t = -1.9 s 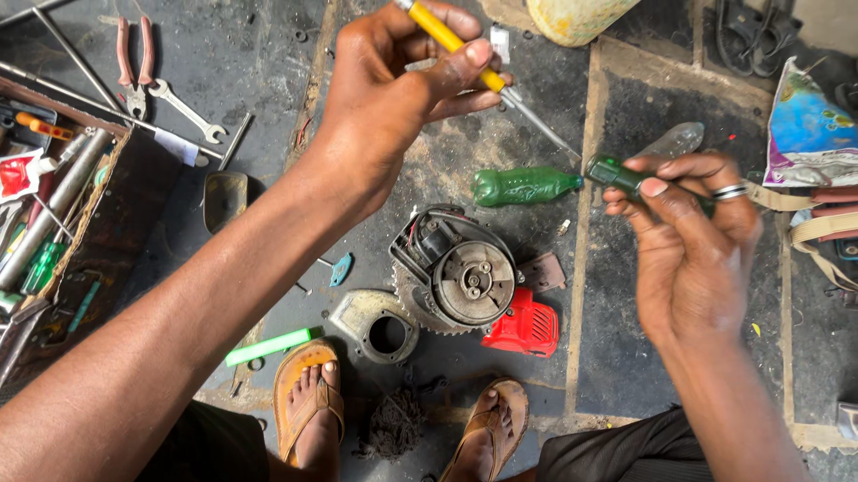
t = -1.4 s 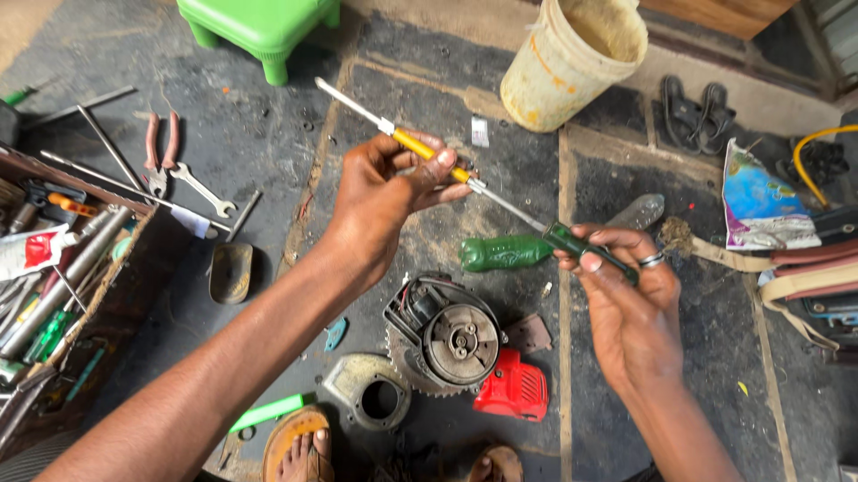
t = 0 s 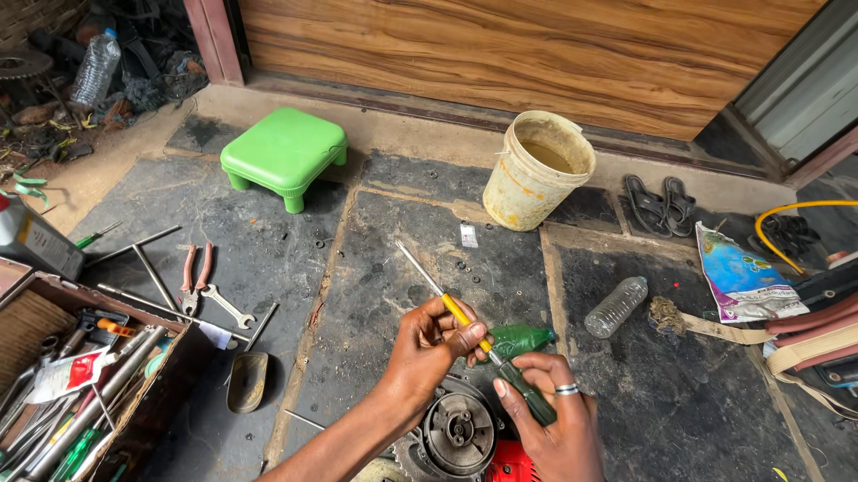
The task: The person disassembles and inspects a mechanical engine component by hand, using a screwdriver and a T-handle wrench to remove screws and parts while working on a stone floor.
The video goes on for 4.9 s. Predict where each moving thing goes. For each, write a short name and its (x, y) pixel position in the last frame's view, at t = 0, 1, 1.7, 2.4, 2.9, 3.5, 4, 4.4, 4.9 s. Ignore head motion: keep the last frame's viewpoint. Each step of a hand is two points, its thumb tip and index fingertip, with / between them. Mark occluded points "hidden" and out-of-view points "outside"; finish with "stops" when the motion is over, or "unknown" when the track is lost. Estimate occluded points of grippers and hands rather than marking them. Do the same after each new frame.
yellow-sleeved screwdriver shaft: (463, 320) (472, 327) (490, 381) (480, 379) (470, 372) (464, 373) (478, 374) (501, 376) (541, 389)
dark green screwdriver handle: (526, 392) (562, 360) (542, 347) (517, 345) (485, 351) (494, 357) (501, 361) (538, 366) (600, 379)
metal engine assembly with round flywheel: (449, 428) (449, 428) (456, 444) (462, 445) (456, 439) (462, 426) (482, 433) (491, 431) (493, 439)
left hand: (484, 328)/(478, 326) (482, 332)/(483, 323) (462, 409)/(477, 392) (455, 403)/(471, 391) (452, 474)/(448, 377) (461, 464)/(444, 363) outside/(470, 375) (473, 476)/(477, 395) outside/(480, 395)
right hand: (506, 386)/(520, 365) (539, 368)/(537, 349) (522, 353)/(543, 323) (497, 352)/(512, 323) (471, 340)/(483, 339) (473, 359)/(480, 354) (498, 377)/(504, 364) (523, 391)/(541, 371) (579, 399)/(572, 366)

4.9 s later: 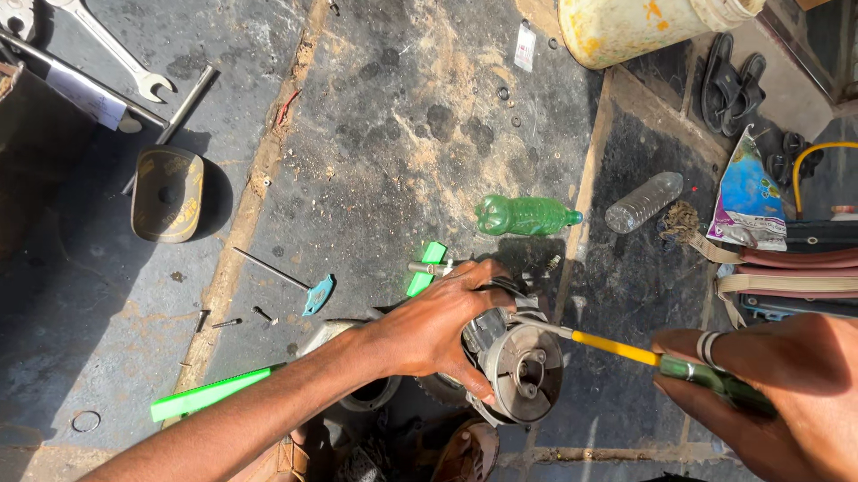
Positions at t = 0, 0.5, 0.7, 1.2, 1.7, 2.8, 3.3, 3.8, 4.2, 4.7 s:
yellow-sleeved screwdriver shaft: (610, 345) (619, 342) (622, 348) (615, 349) (630, 351) (635, 338) (650, 327) (648, 309) (670, 307) (662, 303)
dark green screwdriver handle: (717, 383) (733, 361) (729, 384) (700, 371) (747, 380) (729, 353) (781, 338) (790, 323) (799, 322) (799, 319)
left hand: (483, 412)/(508, 307) (479, 416)/(514, 315) (483, 415)/(517, 312) (488, 412)/(519, 316) (489, 410)/(521, 310) (497, 400)/(530, 307) (503, 396)/(505, 285) (503, 391)/(508, 286) stops
right hand: (674, 389)/(669, 341) (687, 380)/(682, 339) (699, 391)/(670, 337) (716, 406)/(667, 359) (697, 397)/(696, 365) (761, 393)/(692, 351) (736, 372)/(694, 324) (727, 365)/(695, 314) (780, 353)/(730, 320) (781, 322)/(725, 314)

